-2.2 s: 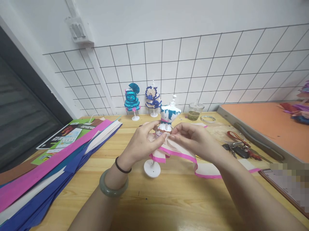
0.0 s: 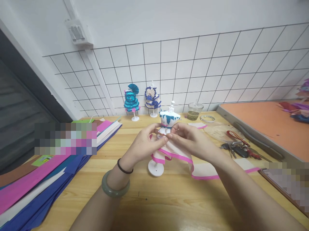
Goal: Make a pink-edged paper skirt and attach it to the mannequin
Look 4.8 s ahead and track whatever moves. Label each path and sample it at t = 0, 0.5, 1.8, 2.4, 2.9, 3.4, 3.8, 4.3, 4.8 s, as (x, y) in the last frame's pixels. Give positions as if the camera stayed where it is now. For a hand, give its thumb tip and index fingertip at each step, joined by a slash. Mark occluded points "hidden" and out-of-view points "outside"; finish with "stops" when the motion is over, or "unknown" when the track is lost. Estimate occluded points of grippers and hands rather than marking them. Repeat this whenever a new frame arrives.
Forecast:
small white mannequin with teal-trimmed bodice: (166, 130) (162, 127) (161, 130) (162, 130) (161, 130) (154, 128) stops
long cream paper skirt strip with pink edge: (179, 151) (179, 146) (175, 149) (176, 148) (176, 149) (162, 141) (157, 151) (154, 150) (154, 148)
left hand: (168, 138)/(167, 127) (167, 134)/(164, 123) (163, 138)/(163, 127) (163, 138)/(164, 127) (165, 137)/(162, 128) (161, 130)/(157, 125) stops
right hand: (169, 134)/(172, 138) (171, 135)/(173, 137) (168, 138)/(167, 142) (167, 137)/(170, 142) (166, 138)/(168, 141) (166, 143)/(162, 134) (165, 144)/(162, 147) (163, 146)/(157, 145) (161, 152)/(156, 152)

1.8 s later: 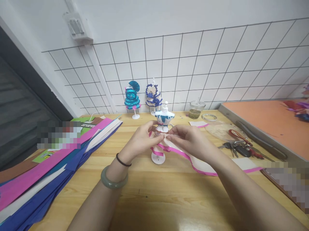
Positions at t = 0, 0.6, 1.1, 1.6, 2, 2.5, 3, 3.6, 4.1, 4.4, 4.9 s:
small white mannequin with teal-trimmed bodice: (163, 128) (163, 128) (162, 128) (155, 126) (155, 126) (155, 125) (155, 125) (157, 127) (156, 131) (155, 128) (157, 129)
long cream paper skirt strip with pink edge: (177, 147) (177, 146) (177, 147) (164, 139) (158, 149) (155, 149) (156, 146) (170, 151) (174, 157) (172, 153) (173, 154)
left hand: (164, 136)/(165, 125) (165, 136)/(166, 125) (167, 135)/(164, 126) (162, 128)/(159, 123) (161, 128)/(159, 126) (160, 127)/(159, 125) (162, 128)/(159, 124) (162, 133)/(163, 124) (160, 138)/(163, 133) (159, 135)/(160, 129) (161, 136)/(163, 128)
right hand: (169, 136)/(168, 140) (169, 135)/(171, 140) (167, 136)/(170, 140) (168, 141)/(164, 132) (167, 142)/(163, 145) (164, 145)/(159, 143) (162, 151)/(157, 150) (169, 132)/(166, 130) (165, 144)/(170, 151) (164, 143)/(168, 147) (163, 140)/(163, 142)

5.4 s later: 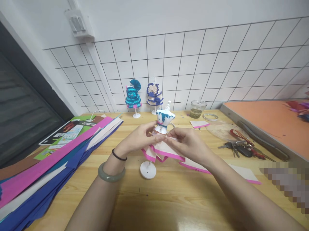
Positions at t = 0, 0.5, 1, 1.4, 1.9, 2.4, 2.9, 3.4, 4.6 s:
small white mannequin with teal-trimmed bodice: (161, 128) (159, 128) (160, 130) (160, 130) (160, 130) (156, 125) (155, 124) (154, 125) (162, 129)
long cream paper skirt strip with pink edge: (172, 151) (169, 149) (169, 150) (169, 148) (170, 149) (165, 141) (160, 139) (168, 145) (170, 151)
left hand: (166, 136)/(167, 130) (163, 139)/(164, 126) (163, 140)/(164, 125) (164, 141)/(165, 127) (167, 140)/(166, 130) (163, 130)/(159, 130) (162, 128)/(160, 129) (158, 132)/(157, 121) (165, 139)/(166, 128)
right hand: (165, 138)/(168, 142) (167, 139)/(166, 143) (168, 141)/(163, 143) (168, 139)/(166, 141) (168, 138)/(169, 140) (165, 145)/(161, 135) (164, 149)/(156, 149) (171, 135)/(166, 128) (167, 139)/(169, 141)

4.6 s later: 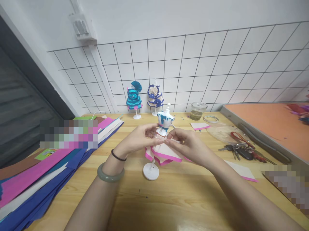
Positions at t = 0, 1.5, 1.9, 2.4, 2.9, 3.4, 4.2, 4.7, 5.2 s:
small white mannequin with teal-trimmed bodice: (163, 130) (163, 132) (162, 131) (163, 132) (163, 132) (164, 132) (151, 123) (151, 122) (160, 128)
long cream paper skirt strip with pink edge: (170, 153) (171, 154) (170, 154) (170, 153) (171, 152) (170, 152) (160, 134) (161, 134) (168, 143)
left hand: (165, 141)/(166, 130) (165, 143)/(165, 129) (165, 142)/(166, 128) (165, 143)/(167, 130) (165, 143)/(169, 132) (168, 140)/(169, 130) (157, 126)/(153, 122) (155, 126)/(149, 117) (164, 135)/(161, 121)
right hand: (167, 141)/(169, 142) (169, 142)/(172, 148) (169, 145)/(166, 150) (167, 143)/(169, 146) (167, 143)/(170, 145) (166, 141)/(171, 143) (159, 150)/(162, 157) (152, 186)/(161, 186) (172, 140)/(175, 147)

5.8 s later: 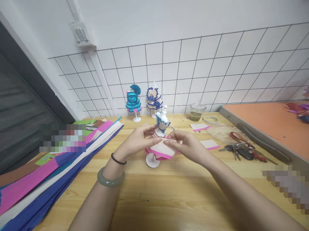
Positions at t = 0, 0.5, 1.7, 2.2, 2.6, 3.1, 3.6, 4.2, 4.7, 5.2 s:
small white mannequin with teal-trimmed bodice: (160, 132) (161, 132) (176, 125) (178, 124) (182, 121) (171, 131) (169, 132) (170, 134) (168, 135) (165, 133)
long cream paper skirt strip with pink edge: (166, 150) (167, 151) (175, 142) (181, 143) (183, 140) (175, 152) stops
left hand: (163, 139)/(165, 130) (163, 141)/(166, 132) (172, 144)/(167, 127) (171, 143)/(176, 146) (171, 145)/(175, 141) (175, 142)/(168, 127) (172, 144)/(168, 132) (171, 144)/(170, 134) (169, 143)/(171, 133) (165, 141)/(166, 128)
right hand: (165, 141)/(169, 144) (165, 141)/(167, 143) (174, 129)/(175, 124) (177, 128)/(178, 122) (181, 125)/(181, 120) (170, 137)/(170, 123) (171, 135)/(167, 123) (174, 131)/(169, 128) (172, 138)/(165, 125) (172, 144)/(176, 149)

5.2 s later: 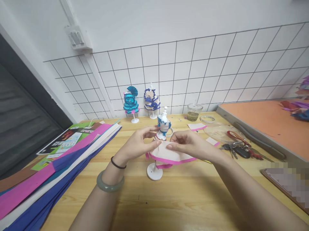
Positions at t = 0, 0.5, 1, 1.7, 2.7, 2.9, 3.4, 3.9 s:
small white mannequin with teal-trimmed bodice: (162, 134) (162, 135) (163, 136) (164, 136) (155, 131) (155, 131) (153, 128) (160, 133)
long cream paper skirt strip with pink edge: (171, 155) (171, 157) (170, 156) (170, 153) (160, 143) (161, 141) (161, 139) (162, 149)
left hand: (161, 143)/(163, 130) (161, 144)/(163, 129) (162, 146)/(164, 131) (163, 146)/(163, 132) (158, 135)/(153, 127) (157, 134)/(149, 122) (155, 132)/(148, 119) (159, 140)/(157, 125)
right hand: (168, 145)/(173, 150) (168, 147)/(166, 153) (167, 146)/(167, 151) (166, 145)/(171, 148) (161, 153)/(156, 154) (159, 156)/(155, 155) (162, 153)/(155, 146) (162, 145)/(164, 144)

